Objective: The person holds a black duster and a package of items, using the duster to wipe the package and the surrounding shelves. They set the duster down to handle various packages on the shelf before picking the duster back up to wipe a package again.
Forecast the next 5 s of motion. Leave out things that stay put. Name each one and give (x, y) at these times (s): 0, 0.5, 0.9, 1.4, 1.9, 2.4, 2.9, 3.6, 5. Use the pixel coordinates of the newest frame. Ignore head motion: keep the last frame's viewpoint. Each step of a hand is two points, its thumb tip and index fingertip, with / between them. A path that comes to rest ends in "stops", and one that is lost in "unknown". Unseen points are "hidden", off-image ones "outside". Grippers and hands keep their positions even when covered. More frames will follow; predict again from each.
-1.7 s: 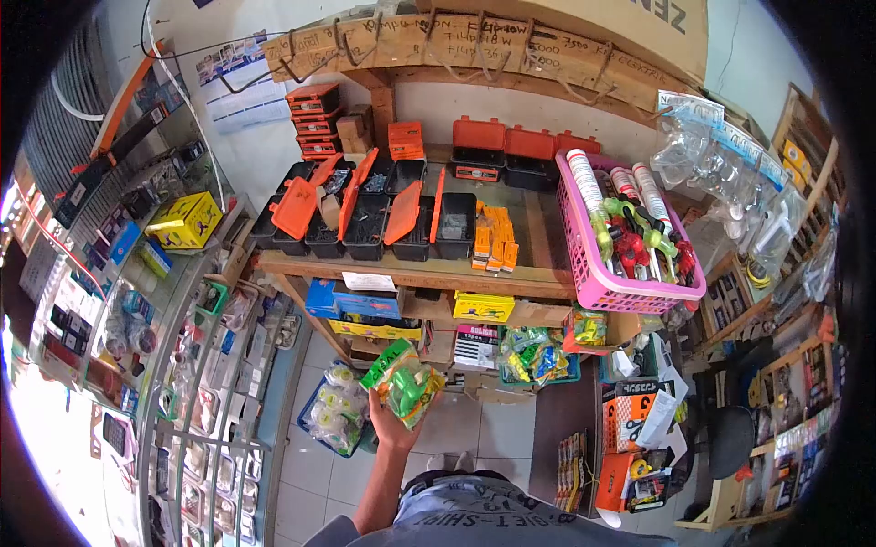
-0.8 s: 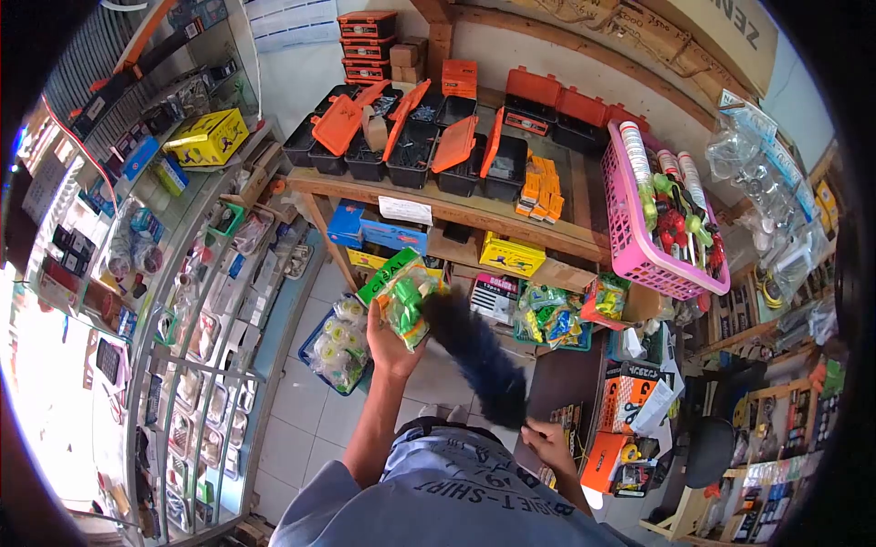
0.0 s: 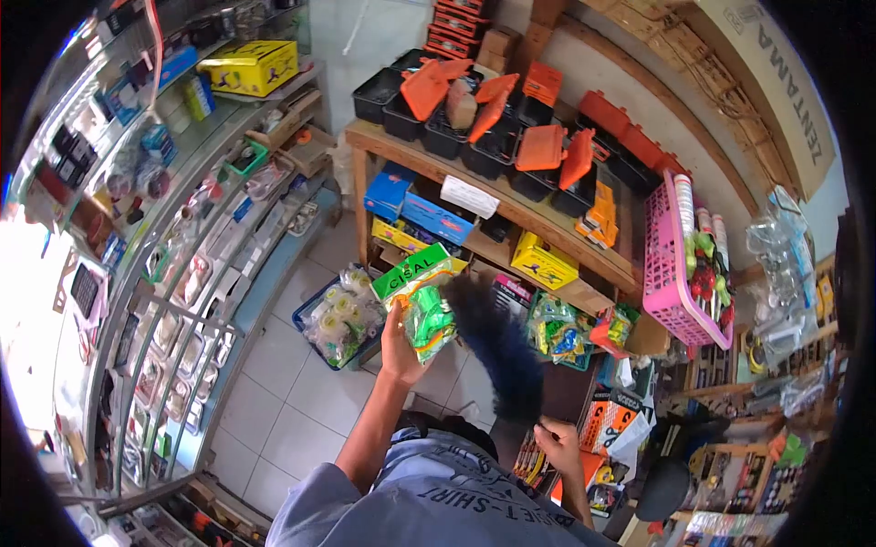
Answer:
black feather duster with pink handle: (501, 356) (491, 357) (455, 380) (406, 404) (413, 389) (430, 380) (426, 364) (460, 356) (466, 364)
CISAL package of green items: (422, 301) (439, 359) (391, 339) (349, 342) (358, 332) (401, 313) (403, 306) (390, 336) (401, 357)
left hand: (396, 301)/(425, 289) (434, 339)/(456, 340) (352, 350)/(379, 328) (309, 384)/(326, 347) (329, 358)/(356, 334) (358, 343)/(385, 319) (386, 347)/(394, 331) (375, 341)/(397, 325) (392, 354)/(411, 341)
right hand: (537, 430)/(538, 436) (539, 420)/(540, 430) (531, 414)/(539, 423) (494, 433)/(485, 429) (486, 436)/(477, 423) (500, 434)/(493, 416) (496, 427)/(489, 407) (514, 428)/(508, 411) (514, 438)/(509, 433)

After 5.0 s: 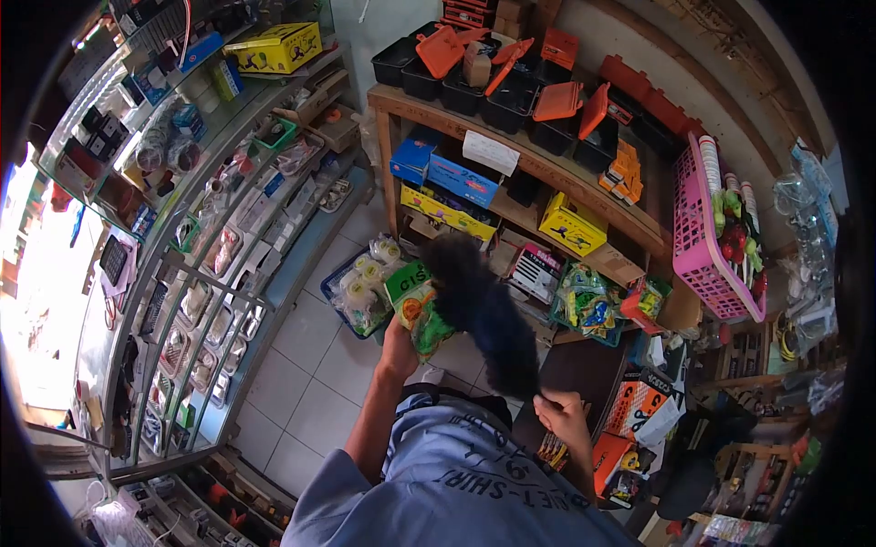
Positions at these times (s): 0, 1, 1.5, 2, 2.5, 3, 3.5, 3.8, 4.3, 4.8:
black feather duster with pink handle: (487, 320) (478, 316) (465, 321) (484, 331) (488, 334) (501, 334) (482, 338) (466, 341) (471, 326) (473, 336)
CISAL package of green items: (419, 306) (420, 304) (408, 309) (409, 281) (409, 279) (412, 284) (407, 283) (415, 282) (406, 288) (399, 280)
left hand: (409, 302)/(430, 290) (422, 310)/(436, 294) (420, 316)/(427, 295) (392, 290)/(411, 274) (392, 285)/(416, 269) (385, 291)/(415, 273) (388, 295)/(416, 277) (400, 297)/(423, 282) (382, 296)/(413, 276) (418, 309)/(422, 291)
right hand: (536, 402)/(530, 397) (524, 404)/(518, 389) (521, 400)/(514, 388) (537, 405)/(532, 394) (535, 411)/(530, 401) (551, 404)/(547, 404) (534, 411)/(531, 401) (531, 410)/(530, 398) (533, 396)/(529, 386) (534, 401)/(532, 410)

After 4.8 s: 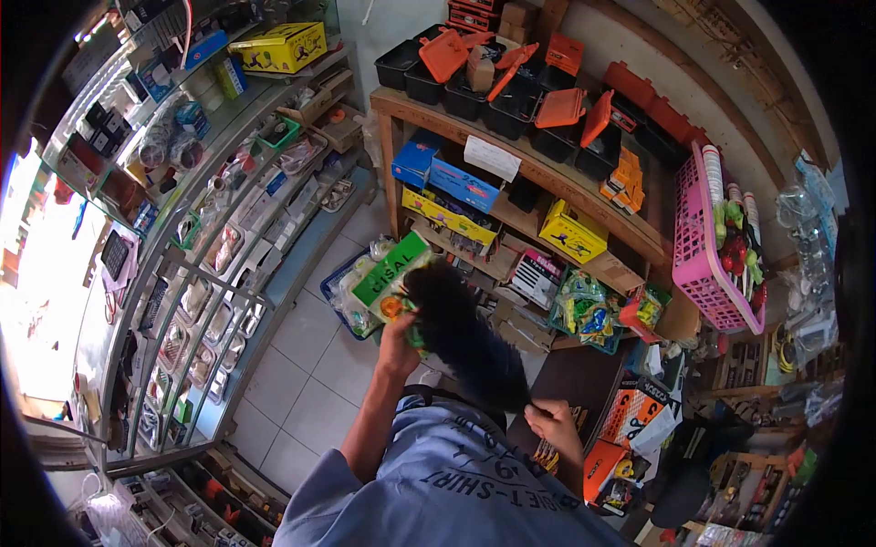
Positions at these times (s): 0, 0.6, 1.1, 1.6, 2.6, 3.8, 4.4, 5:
black feather duster with pink handle: (469, 342) (537, 294) (527, 241) (382, 344) (436, 349) (447, 364) (482, 338) (465, 348)
CISAL package of green items: (397, 284) (447, 307) (452, 308) (471, 317) (431, 289) (383, 285) (405, 300) (431, 305)
left hand: (414, 313)/(419, 296) (432, 311)/(449, 299) (435, 309)/(458, 295) (471, 348)/(471, 328) (359, 300)/(391, 276) (389, 302)/(391, 287) (411, 320)/(417, 296) (425, 331)/(429, 315)
right hand: (528, 408)/(526, 416) (534, 380)/(534, 376) (506, 335)/(509, 348) (496, 374)/(491, 355) (498, 413)/(496, 393) (518, 413)/(514, 397) (537, 405)/(529, 391) (529, 409)/(525, 395)

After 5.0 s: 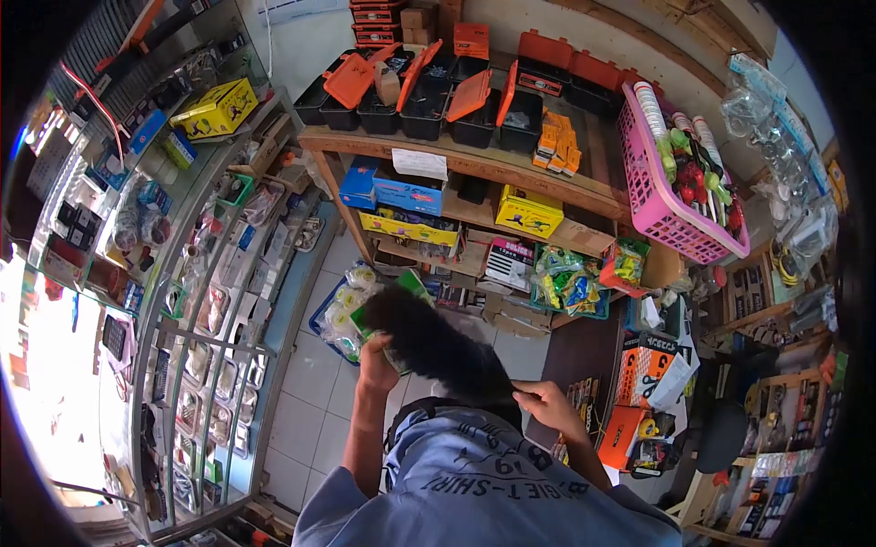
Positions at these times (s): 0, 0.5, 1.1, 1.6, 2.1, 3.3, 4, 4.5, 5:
black feather duster with pink handle: (441, 350) (426, 355) (457, 366) (464, 355) (470, 352) (609, 190) stops
CISAL package of green items: (394, 317) (403, 308) (416, 389) (427, 377) (440, 365) (463, 389) (572, 343) (633, 264) hidden
left hand: (395, 343)/(395, 327) (387, 339)/(397, 323) (392, 381)/(397, 371) (409, 355)/(423, 345) (429, 338)/(444, 331) (454, 389)/(465, 378) (573, 344)/(570, 347) (629, 273)/(624, 269) (636, 221)/(635, 218)
right hand: (515, 395)/(509, 382) (499, 395)/(490, 381) (548, 389)/(539, 378) (548, 390)/(538, 377) (548, 388)/(549, 395) (590, 283)/(590, 277) (578, 367)/(571, 366) (642, 349)/(627, 343) (618, 380)/(602, 383)

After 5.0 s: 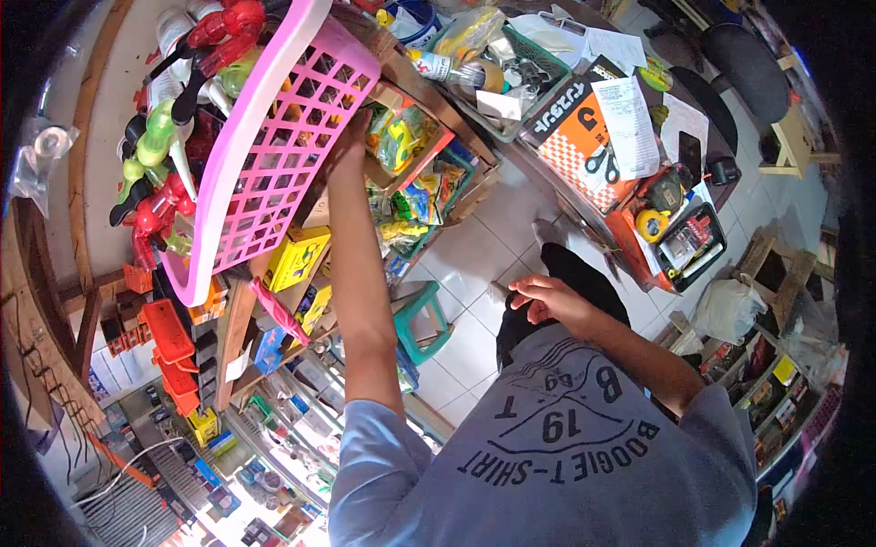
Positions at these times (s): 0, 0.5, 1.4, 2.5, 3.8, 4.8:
black feather duster with pink handle: (239, 276) (239, 276) (239, 276) (239, 276) (202, 271) (353, 403)
CISAL package of blue items: (427, 196) (427, 196) (427, 196) (432, 332) (392, 405) (303, 417)
left hand: (331, 110)/(336, 97) (386, 122)/(372, 104) (457, 340)/(443, 340) (424, 352)/(437, 328) (389, 417)/(393, 399) (302, 439)/(295, 425)
right hand: (520, 285)/(515, 292) (552, 216)/(537, 217) (452, 205)/(451, 207) (461, 324)/(459, 325) (251, 306)/(253, 307) (419, 426)/(405, 414)

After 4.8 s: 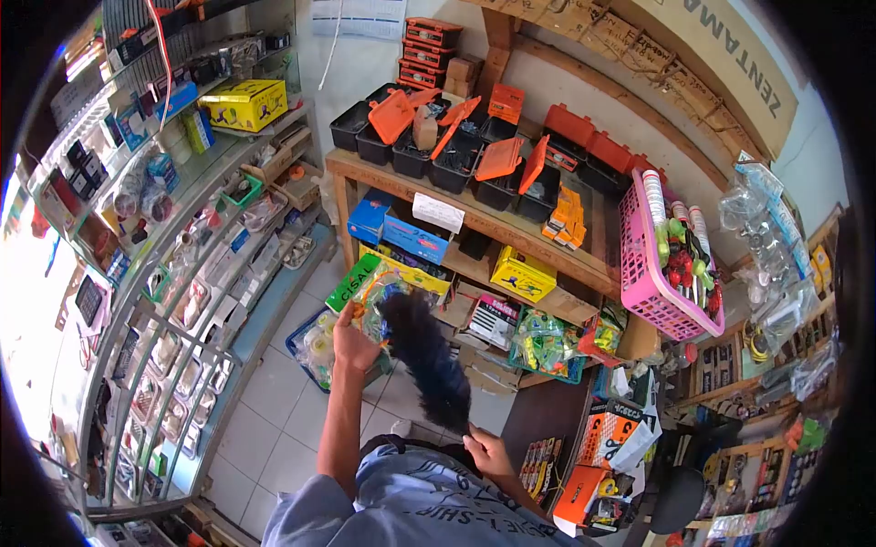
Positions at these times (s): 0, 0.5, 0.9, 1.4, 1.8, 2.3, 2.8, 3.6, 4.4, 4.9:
black feather duster with pink handle: (430, 361) (428, 369) (412, 387) (445, 376) (428, 409) (427, 416) (446, 392) (459, 376) (456, 370) (447, 369)
CISAL package of blue items: (372, 295) (346, 323) (354, 332) (376, 335) (388, 332) (391, 338) (383, 341) stops
left hand: (350, 299)/(373, 288) (332, 324)/(352, 311) (333, 339)/(354, 328) (355, 333)/(381, 323) (360, 335)/(385, 326) (357, 337)/(379, 327) (362, 341)/(387, 331) (357, 339)/(383, 328) (354, 338)/(383, 326) (346, 339)/(388, 327)
right hand: (468, 439)/(466, 421) (482, 431)/(476, 421) (475, 437)/(470, 427) (496, 436)/(490, 428) (499, 442)/(494, 434) (500, 446)/(494, 439) (501, 448)/(495, 442) (504, 443)/(499, 442) (505, 441)/(500, 435) (502, 436)/(498, 424)

